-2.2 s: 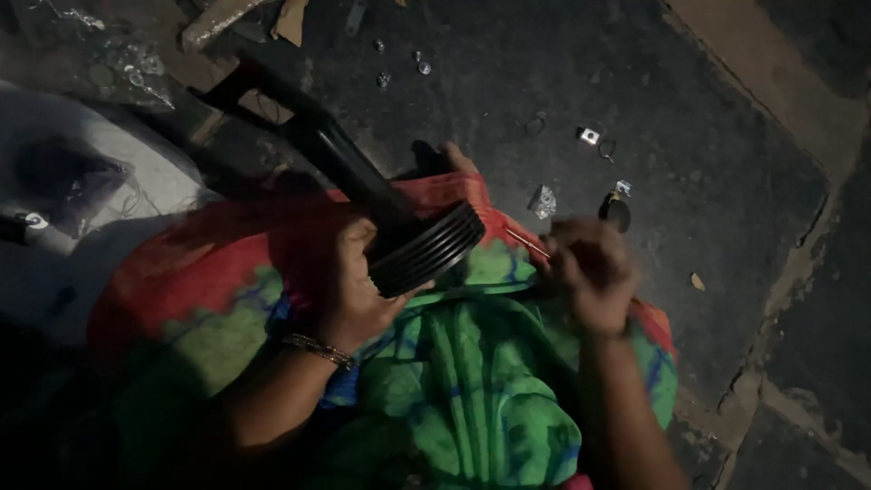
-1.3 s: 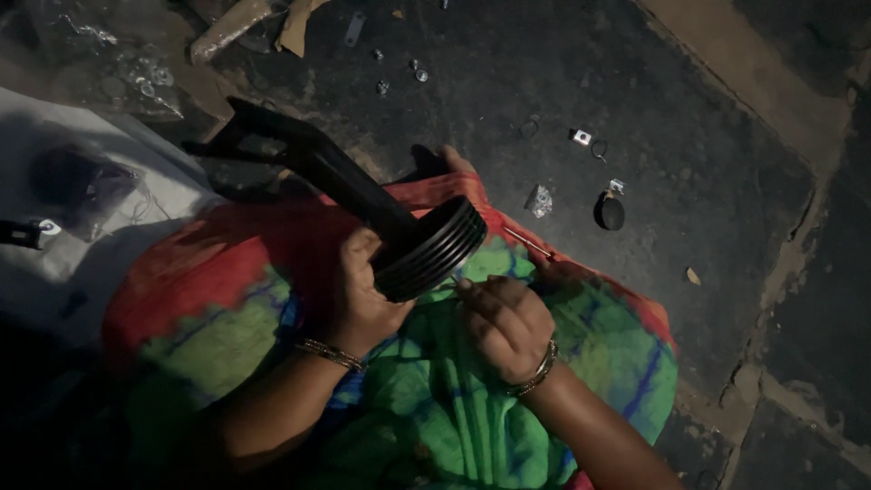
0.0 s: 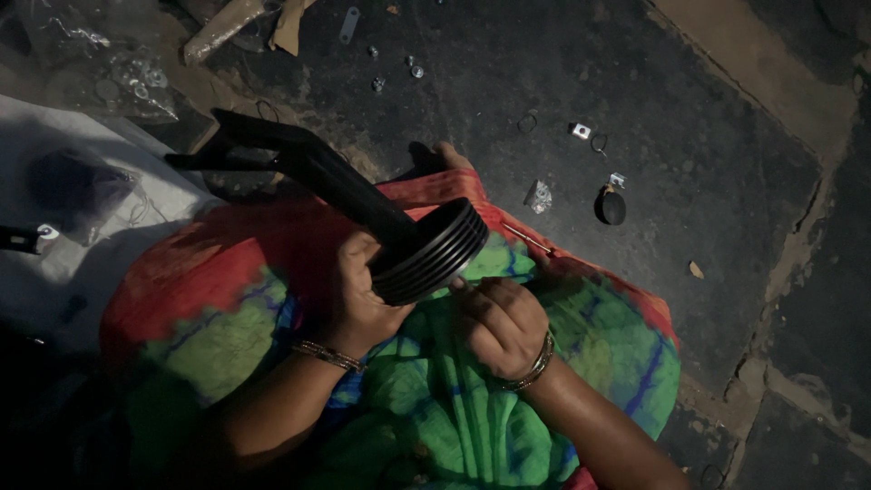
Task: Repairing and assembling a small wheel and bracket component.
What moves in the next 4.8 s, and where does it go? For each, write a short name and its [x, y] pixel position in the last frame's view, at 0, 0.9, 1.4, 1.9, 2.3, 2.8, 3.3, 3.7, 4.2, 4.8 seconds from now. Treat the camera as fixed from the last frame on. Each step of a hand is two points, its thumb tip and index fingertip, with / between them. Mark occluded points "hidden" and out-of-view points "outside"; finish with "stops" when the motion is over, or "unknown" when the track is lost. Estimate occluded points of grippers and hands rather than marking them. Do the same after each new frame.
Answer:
black training wheel with bracket: [392, 226] [409, 230] [412, 236] [402, 243] [401, 254] [387, 247] [392, 240] [389, 166] [363, 124] [362, 134]
left hand: [426, 281]/[386, 225] [434, 282]/[399, 218] [434, 275]/[407, 220] [429, 271]/[414, 237] [426, 261]/[422, 246] [426, 252]/[420, 236] [403, 243]/[391, 216] [371, 168]/[347, 136] [373, 130]/[353, 125] [367, 132]/[362, 144]
right hand: [458, 302]/[467, 302] [463, 281]/[454, 262] [468, 282]/[456, 263] [462, 266]/[450, 253] [457, 269]/[449, 255] [457, 254]/[453, 241] [549, 207]/[551, 204] [670, 205]/[662, 214] [666, 215]/[654, 214] [601, 210]/[593, 206]

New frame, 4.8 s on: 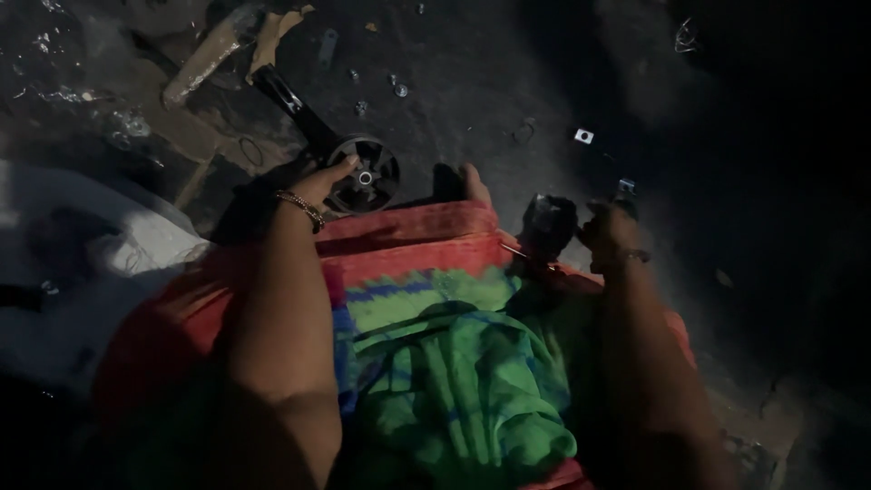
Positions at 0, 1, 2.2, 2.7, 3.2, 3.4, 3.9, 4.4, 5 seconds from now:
black training wheel with bracket: [340, 152] [356, 143] stops
small clear bag of metal parts: [543, 210] [494, 202] [479, 256] [480, 257] [485, 265] stops
left hand: [353, 156]/[351, 168] [408, 193]/[401, 188] [464, 263]/[459, 259] [469, 258]/[473, 256] [476, 271]/[469, 260] [479, 270]/[478, 267] [479, 270]/[479, 252] [484, 273]/[470, 268] [474, 267]/[474, 245]
right hand: [591, 211]/[584, 208] [498, 217]/[501, 211] [486, 261]/[485, 255] [482, 265]/[485, 253] [494, 260]/[494, 262] [493, 262]/[495, 261] [497, 266]/[494, 272] [505, 264]/[502, 259] [499, 259]/[496, 259]

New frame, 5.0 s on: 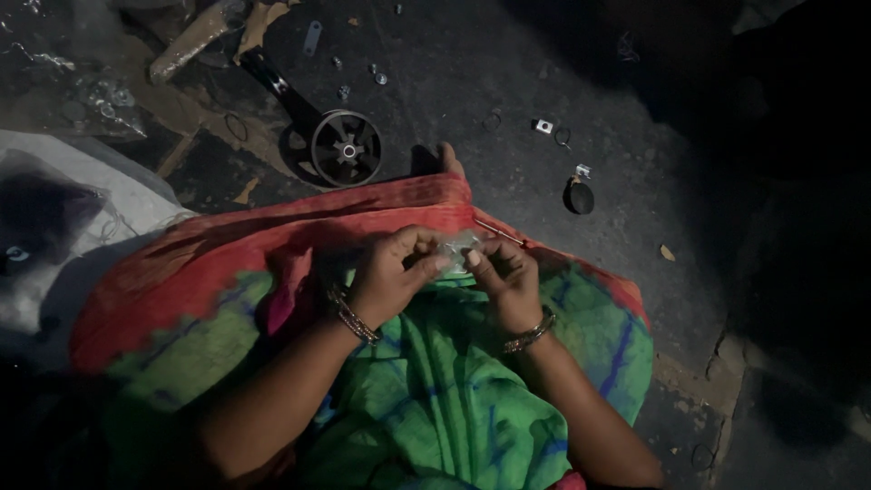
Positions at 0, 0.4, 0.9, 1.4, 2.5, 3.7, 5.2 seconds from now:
left hand: [447, 262]/[447, 241] [445, 265]/[444, 234] [444, 266]/[442, 254] [443, 257]/[429, 248] [447, 263]/[445, 259] [450, 257]/[443, 249] [446, 265]/[453, 256]

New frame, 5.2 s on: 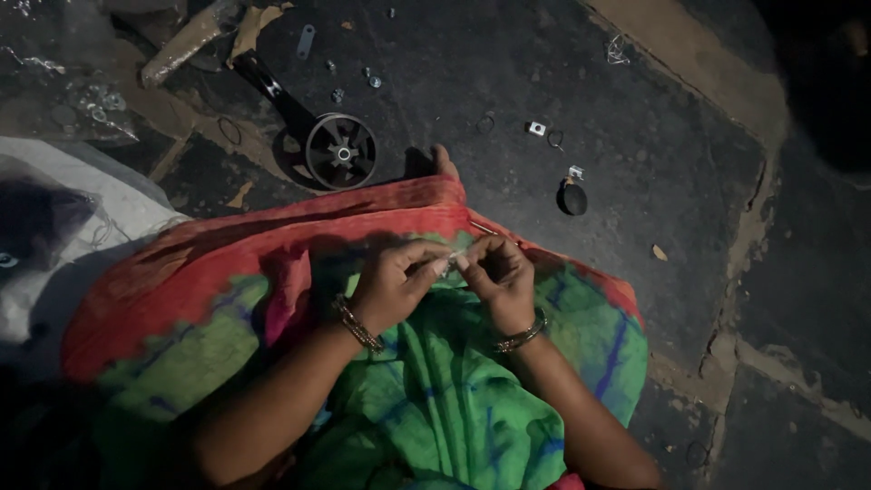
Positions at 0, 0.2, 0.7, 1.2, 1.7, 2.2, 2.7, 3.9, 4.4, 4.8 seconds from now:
small clear bag of metal parts: [452, 263] [453, 264] [451, 271] [452, 253] [465, 261] [471, 264] [458, 266] [447, 267] stops
left hand: [442, 263]/[450, 254] [450, 266]/[450, 263] [450, 256]/[443, 252] [440, 262]/[451, 243] [452, 254]/[451, 251] [458, 273]/[461, 263] [443, 259]/[448, 258] [431, 274]/[435, 270] [444, 284]/[437, 283] [443, 275]/[441, 271]
right hand: [462, 262]/[471, 256] [449, 273]/[453, 246] [465, 269]/[466, 266] [485, 257]/[494, 257] [489, 263]/[487, 235] [485, 249]/[483, 243] [477, 259]/[469, 255] [441, 279]/[450, 234] [454, 277]/[450, 274] [452, 276]/[449, 269]

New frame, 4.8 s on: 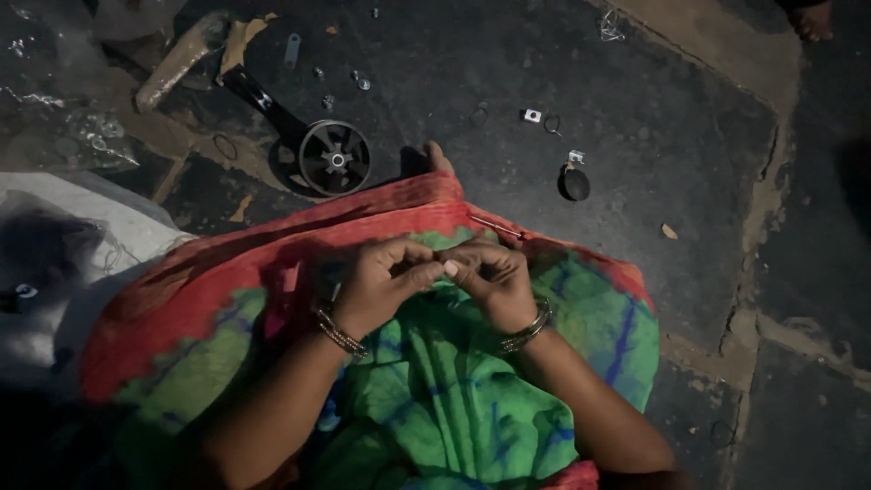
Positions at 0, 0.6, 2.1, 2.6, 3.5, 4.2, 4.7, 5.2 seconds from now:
small clear bag of metal parts: [444, 264] [454, 262] [461, 266] [445, 266] [423, 269] [426, 250] [436, 266] [438, 263]
left hand: [439, 268]/[437, 263] [435, 261]/[435, 258] [444, 273]/[449, 268] [435, 265]/[426, 258] [434, 269]/[432, 258] [415, 238]/[417, 219] [447, 269]/[440, 256] [443, 269]/[439, 257]
right hand: [448, 268]/[445, 261] [444, 273]/[448, 244] [455, 274]/[464, 264] [451, 274]/[457, 257] [521, 225]/[516, 227] [514, 225]/[502, 231] [494, 253]/[487, 243] [486, 259]/[473, 253]

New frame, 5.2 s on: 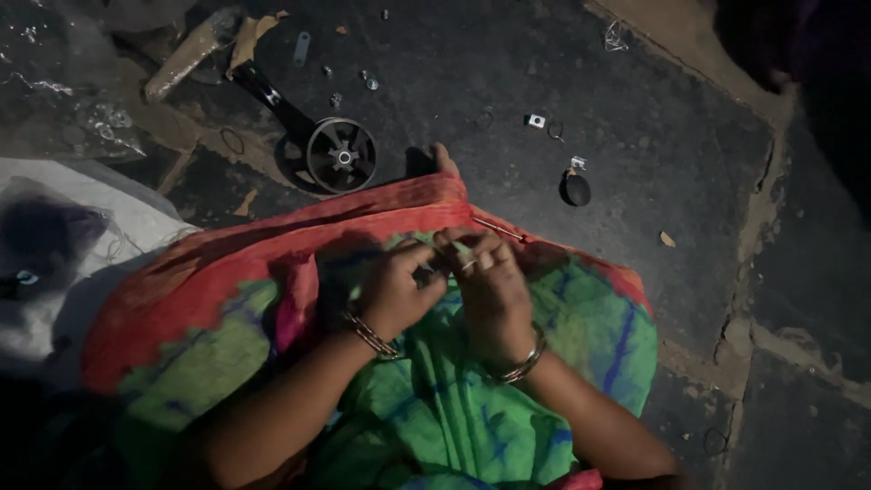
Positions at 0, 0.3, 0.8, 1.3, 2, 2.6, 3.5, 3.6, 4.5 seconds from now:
small clear bag of metal parts: [441, 265] [432, 267] [444, 274] [388, 223] [404, 254] [418, 266] stops
left hand: [445, 272]/[442, 260] [436, 254]/[445, 262] [444, 266]/[447, 252] [374, 212]/[374, 197] [394, 237]/[399, 225] [409, 251]/[416, 245] [418, 254]/[429, 243] [414, 253]/[427, 246] [415, 247]/[420, 240]
right hand: [490, 262]/[478, 256] [514, 247]/[497, 244] [491, 257]/[492, 257] [530, 234]/[526, 231] [398, 255]/[399, 238] [474, 242]/[473, 235] [461, 253]/[462, 245] [471, 247]/[467, 226] [460, 260]/[460, 255]

